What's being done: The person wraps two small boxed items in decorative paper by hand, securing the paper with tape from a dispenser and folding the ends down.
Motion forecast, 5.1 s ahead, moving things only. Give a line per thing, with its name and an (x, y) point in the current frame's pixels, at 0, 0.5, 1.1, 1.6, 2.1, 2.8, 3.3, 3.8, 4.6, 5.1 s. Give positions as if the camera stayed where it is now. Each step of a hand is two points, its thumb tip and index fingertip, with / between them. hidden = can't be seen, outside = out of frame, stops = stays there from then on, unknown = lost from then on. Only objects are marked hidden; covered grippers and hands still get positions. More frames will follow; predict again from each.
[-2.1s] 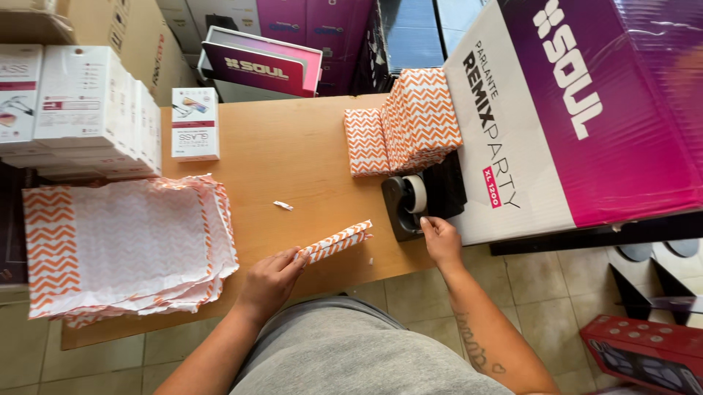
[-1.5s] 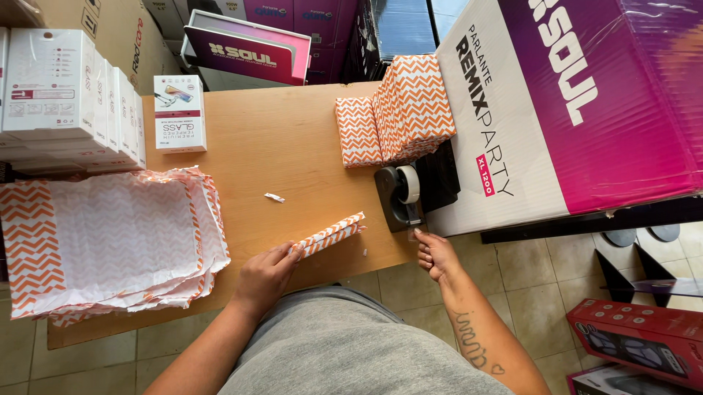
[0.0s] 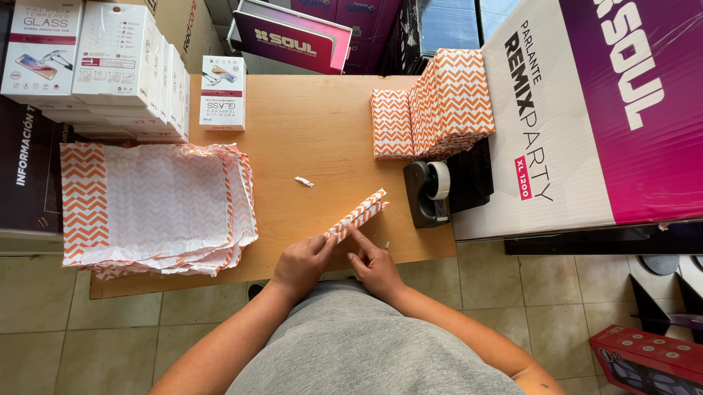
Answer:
small box wrapped in orange chevron paper: (354, 218) (354, 220) (361, 227) (343, 243) (349, 248) (249, 284) (182, 307) (144, 314) (167, 313) (173, 325)
left hand: (327, 246)/(333, 237) (326, 247)/(331, 240) (339, 240)/(345, 235) (328, 259)/(313, 217) (328, 269)/(307, 237) (227, 282)/(242, 259) (164, 308)/(182, 290) (119, 308)/(152, 291) (136, 329)/(165, 320) (146, 343)/(176, 329)
right hand: (349, 256)/(347, 225) (359, 257)/(355, 219) (352, 245)/(344, 209) (366, 260)/(387, 239) (387, 248)/(392, 220) (285, 271)/(277, 255) (222, 301)/(199, 288) (191, 300)/(169, 285) (203, 289)/(219, 284) (200, 291)/(218, 295)

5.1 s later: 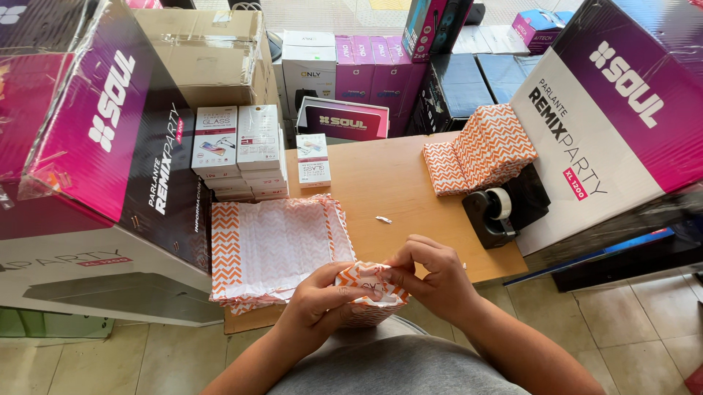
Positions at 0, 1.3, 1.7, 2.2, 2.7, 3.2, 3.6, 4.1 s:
small box wrapped in orange chevron paper: (369, 294) (423, 270) (429, 272) (421, 278) (424, 279) (422, 285) (433, 286) (434, 287)
left hand: (360, 303)/(375, 294) (411, 274)/(421, 267) (428, 276)/(437, 263) (406, 263)/(414, 256) (408, 261)/(403, 257) (403, 263)/(401, 269) (421, 269)/(419, 268) (423, 264)/(420, 259)
right hand: (381, 270)/(393, 273) (454, 256)/(442, 239) (432, 275)/(436, 264) (450, 262)/(452, 264) (449, 261)/(432, 256) (461, 275)/(456, 290) (434, 263)/(424, 255) (434, 259)/(430, 245)

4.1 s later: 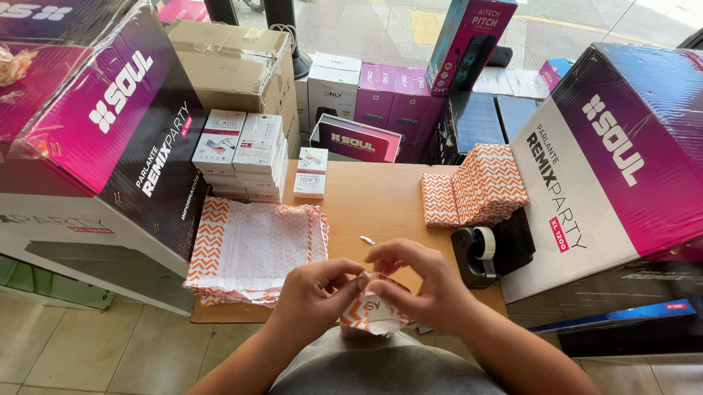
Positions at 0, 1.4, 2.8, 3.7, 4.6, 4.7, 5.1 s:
small box wrapped in orange chevron paper: (371, 307) (369, 304) (360, 304) (365, 299) (366, 297) (365, 296) (361, 297)
left hand: (367, 282)/(368, 278) (360, 284)/(356, 285) (354, 295)/(361, 277) (356, 257)/(362, 249) (362, 257)/(370, 236) (362, 258)/(368, 237) (361, 264)/(367, 246)
right hand: (373, 278)/(373, 264) (388, 274)/(397, 271) (385, 305)/(374, 280) (394, 259)/(406, 254) (386, 255)/(381, 241) stops

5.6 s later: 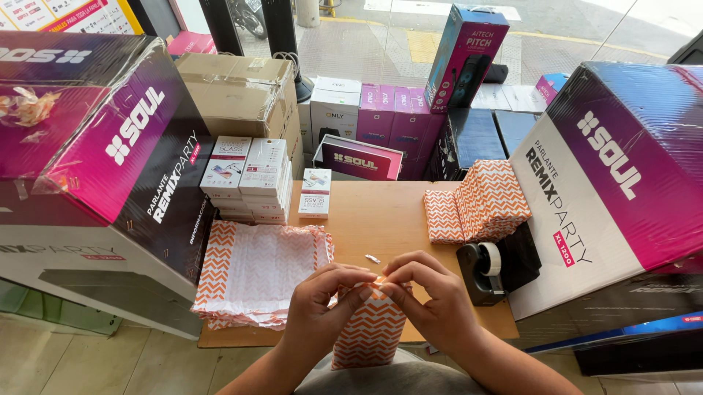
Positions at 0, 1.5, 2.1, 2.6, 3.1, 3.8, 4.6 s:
small box wrapped in orange chevron paper: (370, 324) (392, 301) (381, 287) (389, 297) (386, 293) (370, 275) (370, 284)
left hand: (370, 290)/(375, 281) (381, 310)/(394, 296) (364, 298)/(379, 294) (367, 303)/(385, 303) (369, 302)/(384, 301) (355, 291)/(381, 281) (357, 306)/(384, 295)
right hand: (384, 285)/(389, 287) (412, 284)/(424, 278) (503, 278)/(511, 277) (493, 284)/(497, 291) (485, 301)/(488, 310) (423, 310)/(392, 294) (393, 292)/(416, 244)

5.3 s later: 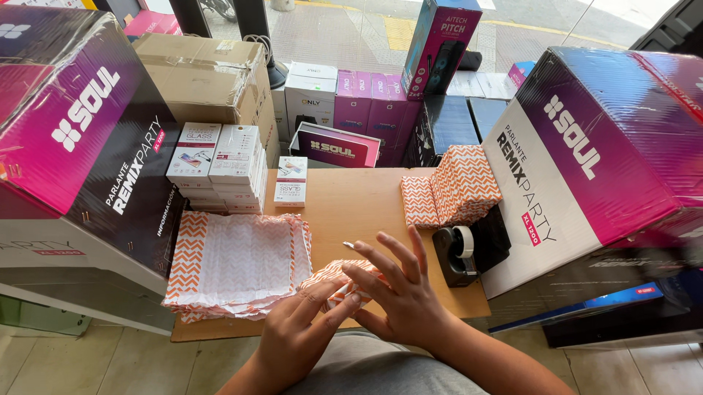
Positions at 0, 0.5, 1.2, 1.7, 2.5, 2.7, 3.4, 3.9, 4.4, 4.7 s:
small box wrapped in orange chevron paper: (343, 281) (320, 260) (344, 297) (293, 243) (339, 270) (332, 275) (328, 279) (350, 278) (376, 283) (392, 275)
left hand: (337, 307)/(359, 296) (276, 268)/(250, 230) (319, 336)/(347, 262) (277, 245)/(292, 240) (317, 296)/(293, 257) (300, 304)/(290, 284) (307, 300)/(295, 296) (326, 285)/(317, 267) (352, 272)/(348, 248) (370, 259)/(370, 247)
right hand: (349, 305)/(347, 268) (422, 254)/(402, 242) (360, 291)/(340, 252) (358, 260)/(348, 236) (368, 276)/(383, 246) (363, 287)/(380, 263) (357, 291)/(369, 273) (379, 283)/(383, 264) (402, 269)/(403, 247) (413, 263)/(411, 243)

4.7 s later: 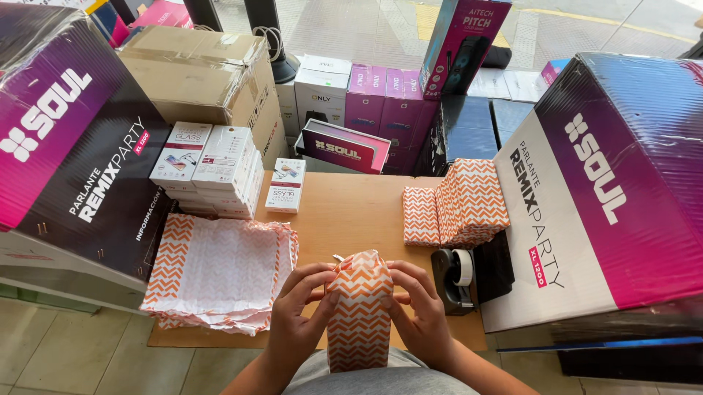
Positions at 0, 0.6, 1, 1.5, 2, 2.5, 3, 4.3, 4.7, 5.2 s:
small box wrapped in orange chevron paper: (359, 312) (385, 305) (391, 313) (395, 316) (395, 320) (391, 323) (398, 337) (371, 310) (383, 314) (386, 329)
left hand: (335, 293)/(338, 277) (363, 303)/(368, 296) (373, 323)/(383, 315) (381, 329)/(390, 322) (380, 334)/(392, 329) (374, 337)/(382, 333) (379, 343)/(397, 340) (353, 303)/(358, 291) (361, 299)/(367, 293) (366, 309)/(375, 305)
right hand: (387, 299)/(388, 275) (412, 289)/(403, 276) (414, 284)/(411, 293) (412, 301)/(412, 297) (408, 302)/(412, 301) (408, 303)/(398, 301) (397, 321)/(389, 320) (414, 293)/(415, 274) (405, 288)/(407, 287) (409, 279)/(394, 256)

